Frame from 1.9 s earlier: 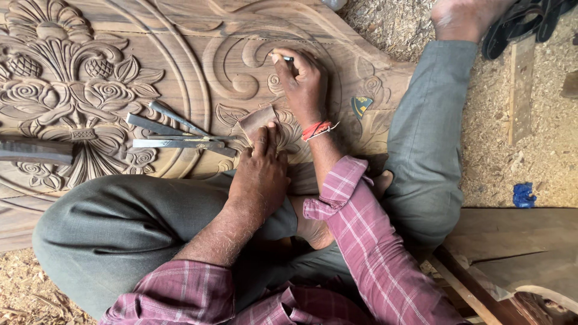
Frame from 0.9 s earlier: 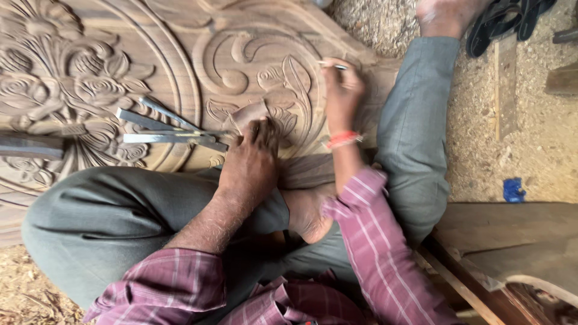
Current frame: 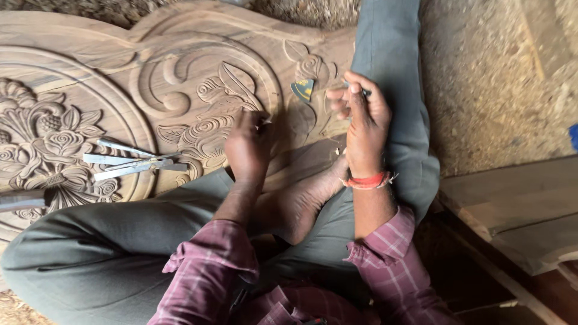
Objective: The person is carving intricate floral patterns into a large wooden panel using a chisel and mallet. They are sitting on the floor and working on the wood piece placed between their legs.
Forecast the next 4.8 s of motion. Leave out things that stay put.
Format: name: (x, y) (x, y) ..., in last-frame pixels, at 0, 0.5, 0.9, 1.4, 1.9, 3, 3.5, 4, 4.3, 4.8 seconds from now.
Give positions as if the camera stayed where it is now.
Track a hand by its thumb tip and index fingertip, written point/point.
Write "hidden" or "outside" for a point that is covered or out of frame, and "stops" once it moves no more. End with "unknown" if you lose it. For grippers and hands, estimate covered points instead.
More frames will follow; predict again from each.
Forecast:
piece of brown sandpaper: (264, 121) hidden hidden hidden hidden hidden hidden (193, 112) (288, 104) (278, 83)
short thin steel chisel: (357, 88) (361, 86) (360, 89) (361, 85) (326, 93) (335, 85) (258, 122) (187, 156) (193, 150) (193, 150)
left hand: (270, 125)/(265, 116) (278, 150)/(270, 121) (275, 145)/(276, 116) (278, 125)/(277, 95) (284, 107)/(275, 85) (268, 138)/(282, 122) (250, 99)/(261, 80) (178, 122)/(182, 124) (261, 144)/(246, 131) (262, 161)/(253, 135)
right hand: (356, 85)/(347, 74) (361, 85)/(349, 76) (362, 87)/(353, 76) (366, 87)/(356, 77) (328, 97)/(322, 82) (342, 90)/(333, 77) (318, 104)/(314, 90) (214, 143)/(211, 132) (275, 112)/(275, 105) (276, 89)/(288, 87)

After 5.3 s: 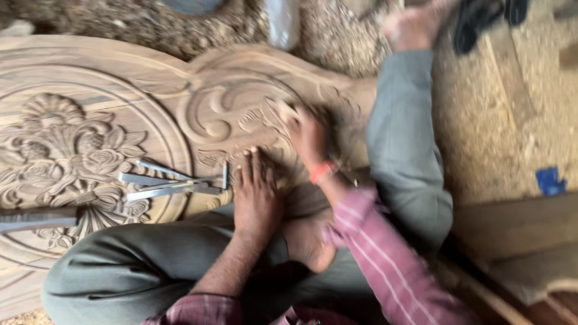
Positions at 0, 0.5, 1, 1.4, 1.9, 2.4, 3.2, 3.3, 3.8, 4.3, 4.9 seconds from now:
piece of brown sandpaper: (285, 111) (275, 93) (260, 87) (364, 94) (268, 135) (272, 119) (258, 113) (269, 128) (253, 112) (243, 110) (256, 138)
right hand: (288, 113)/(291, 104) (274, 97)/(283, 95) (259, 87)/(266, 84) (356, 99)/(355, 91) (284, 142)/(274, 122) (282, 133)/(271, 117) (275, 124)/(259, 111) (281, 133)/(267, 118) (267, 123)/(256, 110) (261, 120)/(249, 107) (266, 141)/(253, 122)

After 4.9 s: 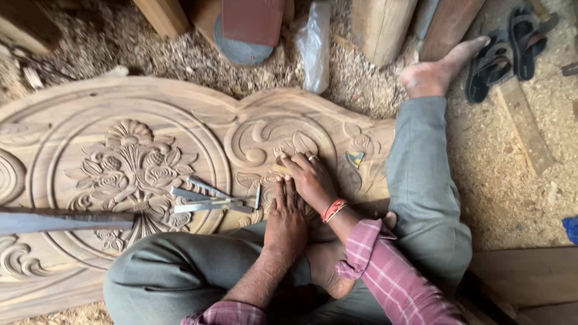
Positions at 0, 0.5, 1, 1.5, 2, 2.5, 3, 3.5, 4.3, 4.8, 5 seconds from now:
piece of brown sandpaper: (283, 168) (275, 167) (279, 154) (322, 159) (318, 139) (306, 129) (298, 126) (292, 125) (317, 137) (318, 140) (305, 135)
left hand: (302, 214)/(296, 187) (304, 226)/(295, 190) (303, 227)/(294, 188) (305, 228)/(293, 187) (305, 230)/(294, 188) (306, 231)/(294, 190) (304, 229)/(292, 188) (305, 227)/(294, 190) (311, 223)/(299, 190) stops
right hand: (292, 171)/(282, 154) (286, 171)/(274, 154) (296, 161)/(284, 148) (327, 167)/(322, 147) (327, 150)/(322, 129) (318, 135)/(309, 120) (309, 128)/(303, 112) (298, 126)/(291, 110) (321, 144)/(318, 120) (326, 144)/(320, 120) (313, 140)/(308, 117)

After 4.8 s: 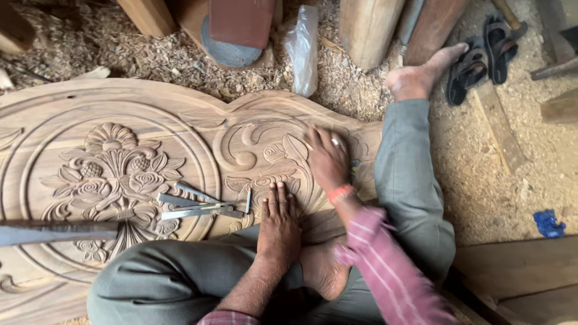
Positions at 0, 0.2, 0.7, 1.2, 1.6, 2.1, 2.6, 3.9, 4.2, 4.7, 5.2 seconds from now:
piece of brown sandpaper: (306, 142) (294, 137) (301, 191) (308, 168) (301, 175) (301, 194) (312, 183) (314, 164) (261, 177) stops
left hand: (300, 226)/(290, 194) (298, 224)/(287, 191) (291, 225)/(282, 190) (282, 220)/(270, 185) (286, 228)/(272, 190) (288, 223)/(280, 197) (287, 230)/(276, 203) (288, 231)/(277, 204) (287, 235)/(278, 210) (293, 229)/(284, 202) (290, 232)/(282, 208)
right hand: (315, 146)/(308, 122) (302, 142)/(296, 119) (315, 195)/(305, 184) (318, 177)/(311, 161) (312, 187)/(301, 166) (311, 193)/(309, 180) (316, 195)/(310, 190) (329, 180)/(314, 163) (278, 189)/(266, 174) (303, 168)/(285, 155) (279, 187)/(268, 169)

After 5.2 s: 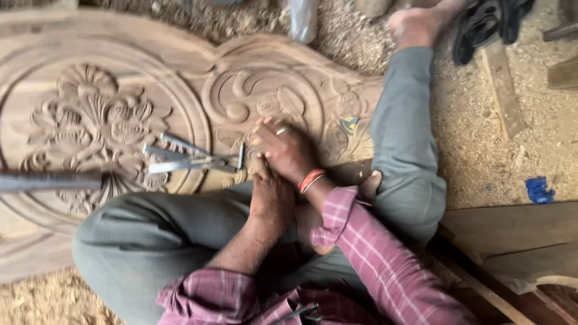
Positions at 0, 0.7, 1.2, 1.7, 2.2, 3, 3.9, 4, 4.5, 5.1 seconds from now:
piece of brown sandpaper: (256, 137) hidden hidden (252, 117) (267, 110) hidden hidden hidden hidden hidden
left hand: (284, 193)/(276, 170) (285, 190)/(277, 166) (288, 196)/(279, 167) (289, 198)/(281, 170) (288, 190)/(281, 166) (258, 181)/(236, 149) (267, 177)/(242, 152) (263, 177)/(244, 154) stops
right hand: (273, 147)/(262, 128) (286, 141)/(273, 125) (291, 125)/(273, 107) (270, 123)/(254, 110) (290, 113)/(266, 97) (287, 154)/(271, 148) (285, 134)/(273, 123) (274, 142)/(262, 131) (285, 140)/(270, 130) (290, 114)/(273, 98)

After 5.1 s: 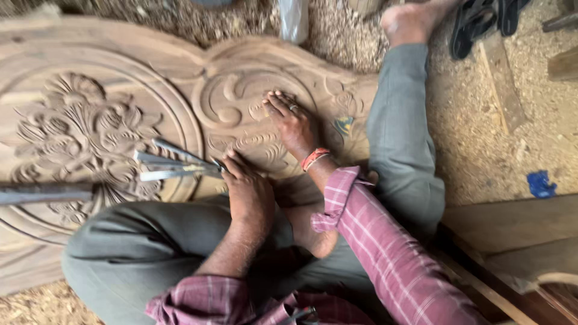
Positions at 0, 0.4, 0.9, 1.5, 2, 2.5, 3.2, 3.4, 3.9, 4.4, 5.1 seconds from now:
piece of brown sandpaper: hidden hidden hidden (279, 96) (296, 162) (270, 145) (248, 123) (241, 124) (229, 125) (228, 93) (222, 85)
left hand: (264, 179)/(242, 157) (265, 180)/(246, 159) (263, 177)/(240, 157) (260, 173)/(238, 154) (289, 154)/(292, 137) (257, 140)/(257, 145) (257, 139)/(245, 126) (260, 146)/(226, 124) (320, 178)/(307, 147) (314, 180)/(306, 150) (309, 179)/(304, 149)
right hand: (286, 115)/(268, 99) (291, 124)/(277, 111) (289, 117)/(275, 101) (292, 104)/(281, 87) (302, 155)/(292, 147) (285, 150)/(289, 138) (305, 69)/(300, 49) outside outside (246, 102)/(233, 90) (238, 92)/(220, 82)

